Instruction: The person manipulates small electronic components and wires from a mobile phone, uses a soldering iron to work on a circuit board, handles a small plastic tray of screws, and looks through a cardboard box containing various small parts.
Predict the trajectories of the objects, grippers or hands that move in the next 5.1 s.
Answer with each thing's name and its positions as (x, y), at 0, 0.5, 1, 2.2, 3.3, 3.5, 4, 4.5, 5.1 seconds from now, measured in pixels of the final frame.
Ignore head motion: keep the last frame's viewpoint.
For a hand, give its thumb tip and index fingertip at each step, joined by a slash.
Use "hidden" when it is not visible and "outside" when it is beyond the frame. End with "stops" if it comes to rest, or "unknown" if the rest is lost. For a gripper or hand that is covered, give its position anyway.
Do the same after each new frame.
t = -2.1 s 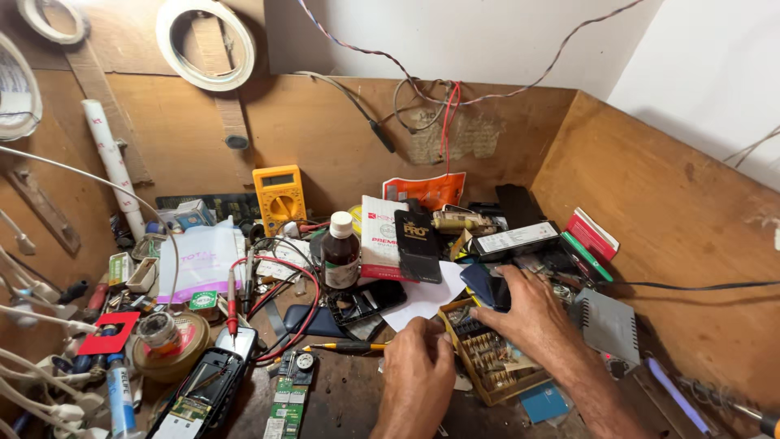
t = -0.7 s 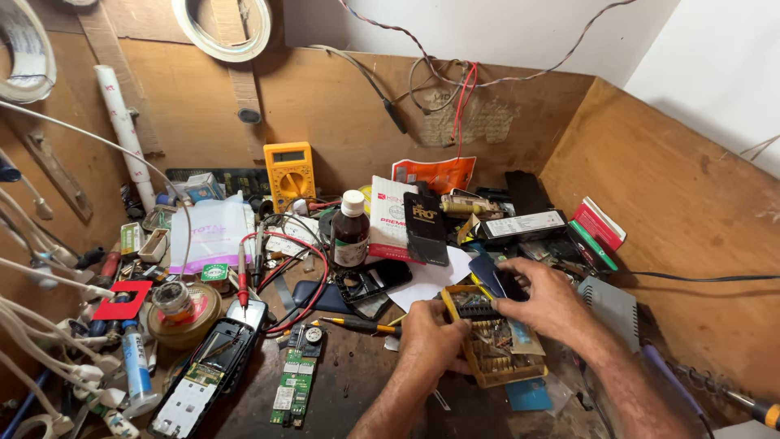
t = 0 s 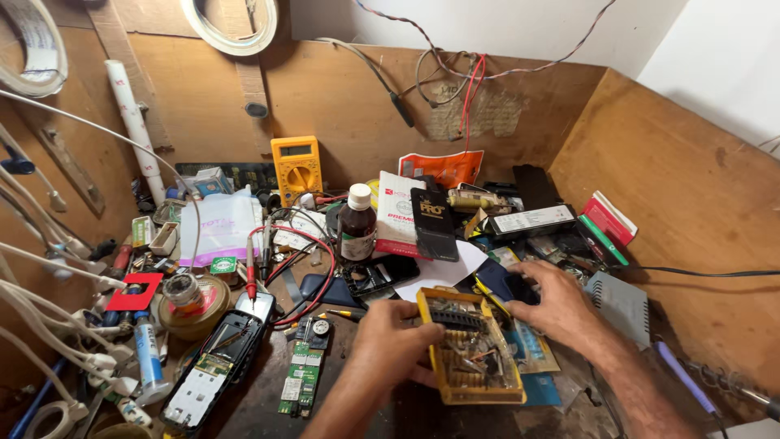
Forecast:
yellow plastic tray of screws and bits: (470, 345) (390, 335) (378, 330) (383, 334) (385, 336) (385, 334) (381, 319) (378, 309) (384, 307)
dark blue phone cover: (503, 284) (486, 299) stops
left hand: (440, 328)/(432, 317) (356, 328)/(362, 308) (344, 326)/(344, 296) (346, 331)/(343, 297) (346, 331)/(344, 299) (345, 330)/(347, 298) (338, 316)/(349, 298) (332, 311)/(342, 290) (335, 314)/(343, 286)
right hand: (512, 307)/(510, 267) (485, 300)/(490, 274) (421, 334)/(421, 312) (427, 303)/(417, 281) (431, 307)/(395, 288) (431, 302)/(403, 282) (438, 307)/(432, 285) (440, 306)/(436, 285) (442, 317)/(441, 297)

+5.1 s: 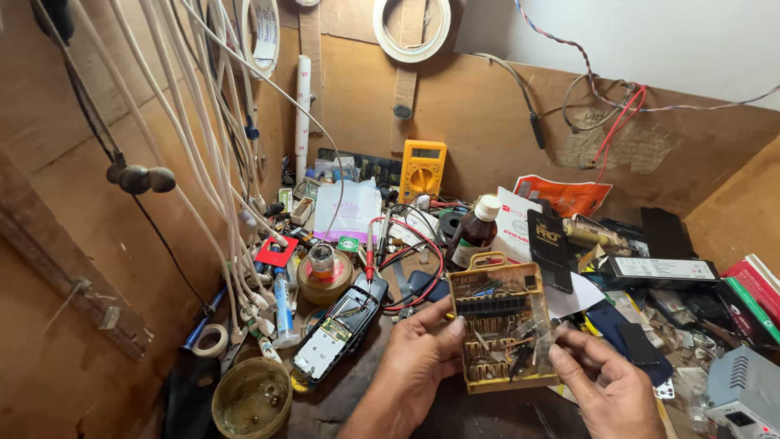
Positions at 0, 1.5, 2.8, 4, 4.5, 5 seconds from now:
yellow plastic tray of screws and bits: (503, 327) (667, 413) (541, 427) stops
left hand: (464, 320)/(472, 295) (440, 323)/(445, 307) outside outside outside outside
right hand: (559, 355)/(558, 334) (611, 359)/(615, 355) outside outside outside outside

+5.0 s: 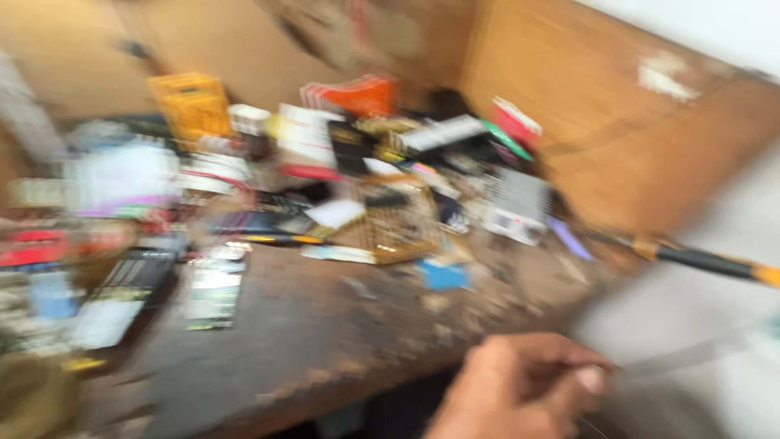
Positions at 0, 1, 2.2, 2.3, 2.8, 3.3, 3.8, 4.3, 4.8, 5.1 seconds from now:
teal and white cardboard box: hidden (299, 176) (311, 169) (309, 163) (282, 136) (335, 172) (332, 164) (337, 169) (350, 173) (352, 177)
left hand: (596, 376)/(600, 370) (195, 183)/(276, 143) (213, 172)/(298, 132) (211, 170)/(299, 133) (195, 178)/(272, 126) (273, 169)/(330, 154) (281, 160)/(330, 142) (291, 163)/(337, 151) (265, 153)/(340, 137) (278, 154)/(346, 143)
right hand: (638, 316)/(694, 289) (337, 225)/(358, 123) (310, 156)/(328, 133) (321, 150)/(338, 89) (310, 184)/(299, 37) (403, 165)/(319, 55) (288, 108)/(295, 67) (270, 122)/(314, 76) (437, 107)/(428, 83) (378, 158)/(364, 119)

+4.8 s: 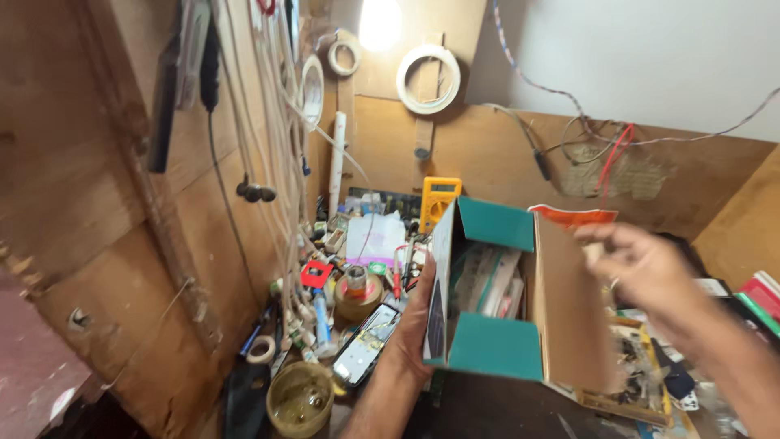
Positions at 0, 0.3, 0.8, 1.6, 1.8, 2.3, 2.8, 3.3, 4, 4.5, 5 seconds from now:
teal and white cardboard box: (494, 293) (503, 296) (508, 290) (629, 316) (574, 331) (551, 322) (554, 314) stops
light blue strip of components: hidden hidden hidden hidden hidden (504, 315) (504, 315) (476, 320) (539, 311) (537, 318) (574, 288)
small clear plastic case: hidden hidden hidden hidden hidden hidden hidden hidden hidden (465, 283) (496, 298)
left hand: (425, 253)/(487, 255) (434, 256)/(486, 259) (418, 257)/(483, 254) (441, 262)/(455, 252) (479, 286)/(480, 274) (497, 324)/(461, 263) (439, 284)/(430, 253) (445, 306)/(456, 292) (476, 312)/(467, 292) (443, 264)/(445, 268) (479, 288)/(474, 264)
right hand: (584, 257)/(577, 231) (548, 301)/(547, 266) (552, 374)/(580, 351) (721, 355)/(697, 328) (665, 358)/(647, 344) (620, 335)/(597, 329) (613, 326)/(659, 300) (481, 337)/(484, 320) (530, 306)/(534, 316) (524, 312)/(531, 321) (587, 281)/(577, 277)

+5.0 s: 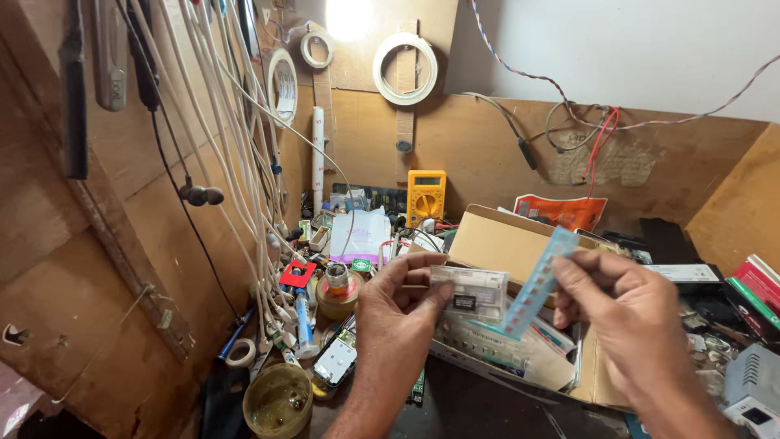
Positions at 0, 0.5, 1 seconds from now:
light blue strip of components: (539, 283) (505, 291) (453, 278)
small clear plastic case: (469, 294) (484, 312) (482, 296)
left hand: (451, 285)/(445, 260) (490, 272)/(508, 280) (455, 271)/(460, 267)
right hand: (561, 271)/(552, 267) (518, 265)/(509, 266) (500, 339)/(511, 318)

